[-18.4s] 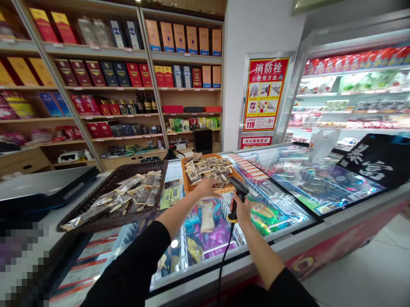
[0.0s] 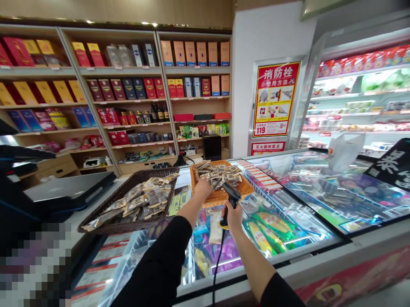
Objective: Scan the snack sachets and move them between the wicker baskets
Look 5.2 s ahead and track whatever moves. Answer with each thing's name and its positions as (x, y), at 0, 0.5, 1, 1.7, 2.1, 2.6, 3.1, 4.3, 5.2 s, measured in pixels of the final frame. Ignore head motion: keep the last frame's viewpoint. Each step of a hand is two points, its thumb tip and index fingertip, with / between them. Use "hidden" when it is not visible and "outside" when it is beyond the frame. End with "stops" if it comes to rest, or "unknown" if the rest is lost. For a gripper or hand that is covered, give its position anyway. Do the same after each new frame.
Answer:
black handheld barcode scanner: (231, 197) (226, 198) (185, 211) (188, 210) (218, 207) (236, 189) (234, 194) (189, 210) (191, 210)
clear snack sachet: (206, 179) (196, 178) (172, 190) (168, 187) (163, 194) (167, 193) hidden hidden hidden
left hand: (212, 188)/(209, 182) (194, 179)/(194, 179) (167, 192)/(168, 191) (163, 189)/(163, 185) (157, 198)/(164, 193) (176, 196)/(167, 194) (183, 183)/(186, 179) (172, 191)/(171, 188) (172, 191)/(172, 188)
right hand: (225, 199)/(228, 205) (221, 203)/(224, 206) (182, 224)/(184, 224) (186, 222)/(190, 224) (212, 208)/(215, 214) (231, 194)/(233, 195) (228, 196)/(231, 201) (189, 222)/(193, 222) (188, 224)/(192, 224)

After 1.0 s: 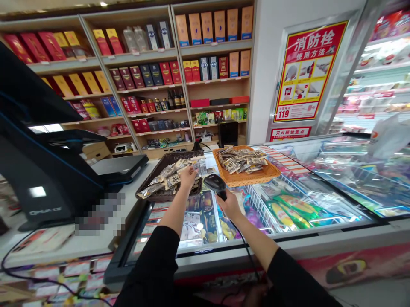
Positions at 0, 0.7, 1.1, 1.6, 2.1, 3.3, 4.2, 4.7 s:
black handheld barcode scanner: (217, 185) (219, 184) (246, 183) (263, 169) (261, 173) (220, 184) (221, 185) (252, 177)
clear snack sachet: hidden hidden hidden hidden hidden (203, 167) (202, 168) (191, 166)
left hand: (197, 170)/(197, 169) (194, 167)/(193, 164) (189, 174)/(194, 170) (205, 174)/(196, 172) (210, 163)/(212, 159) (201, 169)/(200, 167) (201, 170)/(200, 167) (188, 174)/(192, 162)
right hand: (215, 195)/(216, 196) (218, 194)/(220, 196) (241, 184)/(243, 190) (258, 173)/(259, 174) (255, 175)/(257, 180) (221, 194)/(223, 194) (220, 196)/(222, 196) (247, 180)/(248, 182)

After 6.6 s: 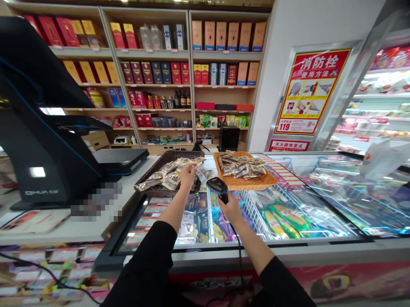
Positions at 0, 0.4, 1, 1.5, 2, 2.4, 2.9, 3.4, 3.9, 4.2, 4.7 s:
black handheld barcode scanner: (219, 188) (229, 188) (229, 188) (229, 189) (229, 188) (220, 190) (219, 190) (230, 188) (265, 184) (270, 182) (269, 182)
clear snack sachet: (201, 173) (208, 176) (205, 171) (206, 175) (206, 173) (194, 167) (195, 169) (189, 166) hidden hidden hidden
clear snack sachet: hidden hidden hidden hidden hidden hidden hidden hidden hidden (255, 164) (244, 159)
left hand: (197, 167)/(197, 166) (205, 174)/(206, 168) (202, 171)/(198, 169) (209, 179)/(206, 175) (204, 174)/(202, 173) (191, 165)/(188, 168) (192, 167)/(189, 170) (186, 170)/(182, 157) (231, 173)/(236, 168) (253, 171)/(258, 166) (244, 161)/(243, 161)
right hand: (217, 198)/(220, 199) (225, 195)/(227, 196) (225, 194)/(227, 198) (225, 194)/(227, 198) (226, 194)/(228, 197) (218, 201)/(220, 203) (217, 202)/(219, 203) (227, 194)/(229, 197) (261, 183)/(262, 186) stops

